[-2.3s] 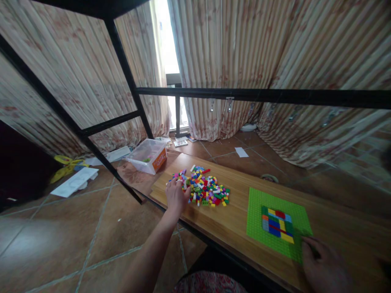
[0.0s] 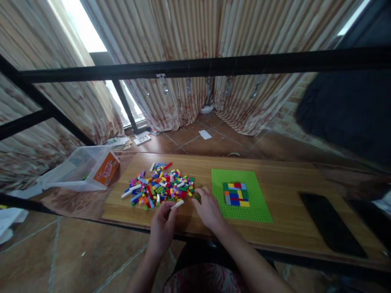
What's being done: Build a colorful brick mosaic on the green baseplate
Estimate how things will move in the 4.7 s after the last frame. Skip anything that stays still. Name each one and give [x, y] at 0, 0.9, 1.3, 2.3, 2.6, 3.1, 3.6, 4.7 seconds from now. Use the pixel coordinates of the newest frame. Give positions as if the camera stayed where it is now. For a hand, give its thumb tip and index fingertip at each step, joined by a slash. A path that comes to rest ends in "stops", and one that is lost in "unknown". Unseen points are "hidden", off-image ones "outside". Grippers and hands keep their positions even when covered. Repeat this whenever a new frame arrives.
long white brick: [178, 204] [224, 215] [231, 220] [234, 187] [236, 187] [236, 187] [237, 187] [243, 191]
left hand: [178, 207]/[177, 207] [219, 217]/[223, 215] [224, 220]/[228, 219] [224, 193]/[228, 188] [228, 187]/[232, 188] [229, 184]/[231, 187] [231, 187]/[233, 187] [244, 198]/[243, 198]
right hand: [195, 199]/[193, 192] [230, 216]/[224, 217] [240, 223]/[234, 223] [242, 189]/[239, 188] [243, 188]/[241, 185] [245, 184]/[245, 183] [245, 184]/[245, 184] [248, 185]/[246, 184]

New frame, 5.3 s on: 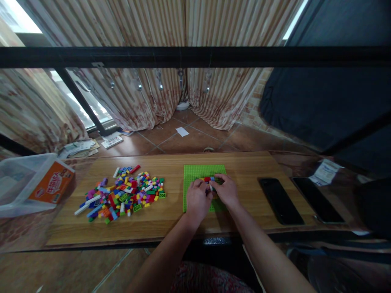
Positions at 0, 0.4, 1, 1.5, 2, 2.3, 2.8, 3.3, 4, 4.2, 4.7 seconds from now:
small yellow brick: hidden hidden hidden hidden hidden hidden hidden [154, 213] [215, 193] stops
left hand: [210, 193]/[209, 192] [209, 193]/[209, 190] [200, 206]/[202, 202] [188, 221]/[191, 222] [171, 234]/[175, 235] [160, 233]/[165, 232] [133, 226]/[137, 224] [134, 223]/[135, 221] [137, 221]/[135, 220] stops
right hand: [212, 181]/[214, 177] [211, 182]/[213, 177] [214, 175]/[212, 180] [209, 180]/[211, 180] [230, 182]/[225, 182] [200, 217]/[197, 214] [155, 213]/[149, 214] [155, 214]/[153, 217] [217, 194]/[213, 193] [217, 193]/[213, 190] [216, 189]/[216, 188]

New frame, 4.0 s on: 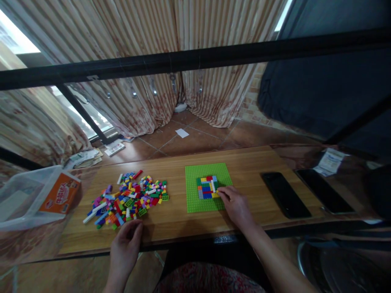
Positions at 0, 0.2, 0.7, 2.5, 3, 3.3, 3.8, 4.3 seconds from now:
right hand: [220, 192]/[215, 192] [219, 191]/[215, 189] [218, 188]/[218, 186] [195, 230]/[189, 229] [189, 212]/[182, 207] [210, 206]/[205, 203] [220, 195]/[218, 192] [219, 194]/[219, 190]

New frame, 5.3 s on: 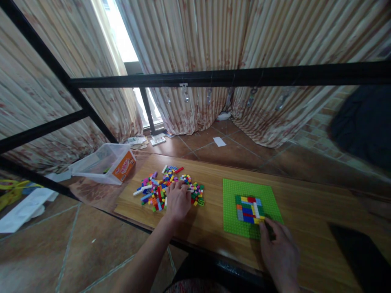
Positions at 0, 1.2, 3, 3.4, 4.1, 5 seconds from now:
left hand: [189, 191]/[190, 190] [240, 207]/[245, 206] unknown

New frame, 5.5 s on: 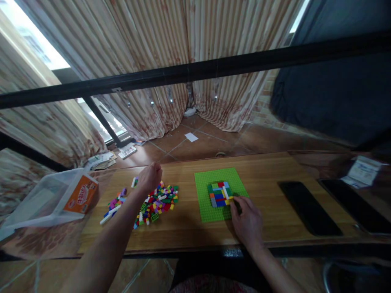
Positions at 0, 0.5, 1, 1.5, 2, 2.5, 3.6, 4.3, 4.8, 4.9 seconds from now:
left hand: [161, 171]/[162, 170] [209, 190]/[210, 189] [210, 190]/[213, 190] [210, 190]/[214, 191] [207, 189]/[211, 189] [208, 189]/[211, 191] [153, 216]/[154, 211] [179, 195]/[182, 194] [207, 185]/[206, 186] [207, 185]/[206, 184]
right hand: [233, 203]/[233, 198] [233, 203]/[232, 198] [235, 203]/[233, 198] [219, 188]/[217, 189] [218, 187]/[217, 190] [219, 189]/[217, 193] [250, 213]/[250, 208] [249, 210]/[247, 206] stops

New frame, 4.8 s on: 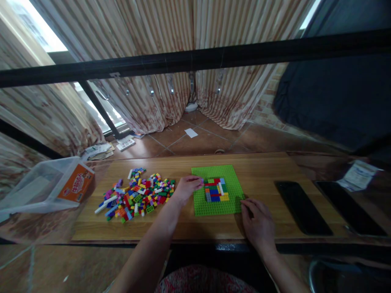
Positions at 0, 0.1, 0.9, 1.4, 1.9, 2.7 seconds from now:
small purple brick: [202, 181] [202, 180] [203, 229] [219, 203] [213, 193] [206, 182]
small magenta brick: [201, 186] [202, 186] [198, 221] hidden hidden [177, 197]
left hand: [203, 181]/[203, 181] [203, 180]/[203, 180] [204, 230]/[204, 218] [181, 207]/[184, 206] [181, 194]/[184, 195] [204, 188]/[205, 182]
right hand: [244, 206]/[241, 202] [244, 206]/[240, 202] [199, 233]/[197, 230] [220, 205]/[217, 199] [204, 179]/[202, 180] [206, 179]/[206, 183]

